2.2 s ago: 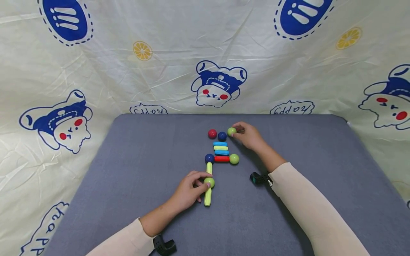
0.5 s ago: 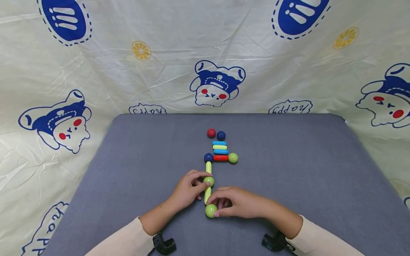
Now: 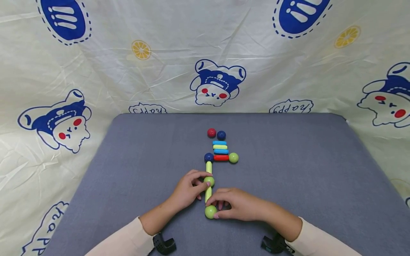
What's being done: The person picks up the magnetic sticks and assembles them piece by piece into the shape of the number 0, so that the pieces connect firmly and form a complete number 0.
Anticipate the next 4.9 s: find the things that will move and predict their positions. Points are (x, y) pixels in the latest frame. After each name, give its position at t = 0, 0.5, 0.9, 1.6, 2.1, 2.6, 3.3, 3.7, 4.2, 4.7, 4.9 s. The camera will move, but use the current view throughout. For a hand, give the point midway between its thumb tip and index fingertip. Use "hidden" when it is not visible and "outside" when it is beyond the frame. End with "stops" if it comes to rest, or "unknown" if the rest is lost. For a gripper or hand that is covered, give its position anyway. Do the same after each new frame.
light blue magnetic stick: (221, 151) (221, 151) (221, 151) (221, 151) (221, 151) (221, 151) (219, 151) (221, 150) (223, 171) (225, 201) (224, 206)
right hand: (217, 210) (216, 209) (216, 209) (222, 186) (229, 155) (229, 151) (229, 151) (229, 149) (231, 170) (232, 199) (231, 204)

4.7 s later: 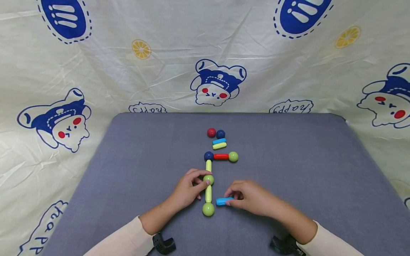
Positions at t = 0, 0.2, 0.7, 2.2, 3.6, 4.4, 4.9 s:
light blue magnetic stick: (225, 201) (224, 206) (221, 209) (223, 207) stops
left hand: (219, 177) (219, 177) (219, 177) (218, 199) (218, 203) stops
right hand: (232, 199) (231, 204) (229, 208) (229, 206) (238, 141) (230, 133) (229, 133)

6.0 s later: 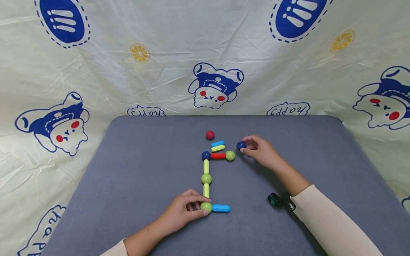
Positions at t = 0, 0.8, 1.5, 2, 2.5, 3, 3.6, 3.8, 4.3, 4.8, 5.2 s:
dark blue magnetic ball: (242, 146) (239, 192) (236, 208) stops
right hand: (248, 145) (246, 190) (242, 206) (241, 206) (241, 206) (240, 204) (240, 176) (238, 165) (232, 152) (227, 147) (226, 146)

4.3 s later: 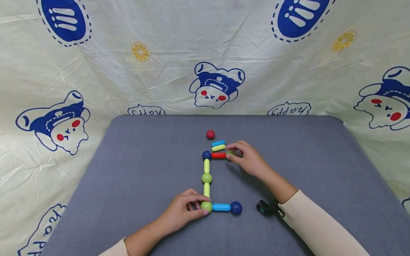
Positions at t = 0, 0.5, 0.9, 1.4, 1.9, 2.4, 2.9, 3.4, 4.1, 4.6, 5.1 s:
yellow-green magnetic stick: (218, 148) (218, 148) (218, 148) (218, 148) (225, 138) (230, 146) (233, 159) (235, 177) (236, 191) stops
right hand: (232, 152) (228, 147) (226, 146) (225, 147) (230, 139) (237, 147) (239, 159) (240, 173) (241, 187) stops

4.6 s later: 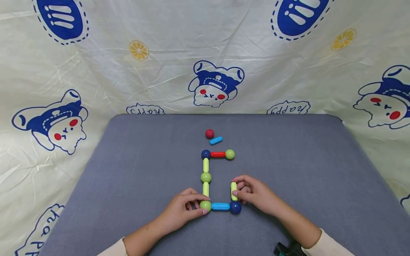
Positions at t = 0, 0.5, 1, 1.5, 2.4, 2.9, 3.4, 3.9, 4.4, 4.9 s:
red magnetic ball: (209, 134) (209, 134) (209, 134) (209, 134) (209, 134) (209, 134) (210, 133) (209, 130) (223, 146) (232, 172)
left hand: (216, 204) (216, 205) (216, 203) (212, 186) (210, 133) (216, 130) (219, 132) (218, 129) (231, 145) (241, 171)

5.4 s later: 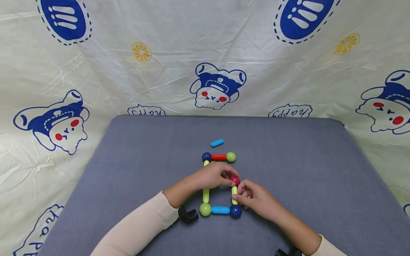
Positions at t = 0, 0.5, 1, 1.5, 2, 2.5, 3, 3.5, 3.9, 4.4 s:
left hand: (243, 180) (243, 181) (243, 179) (229, 170) (218, 177) stops
right hand: (241, 194) (241, 195) (241, 195) (241, 195) (241, 195) (241, 195) (243, 190) (243, 173) (237, 156) (230, 144)

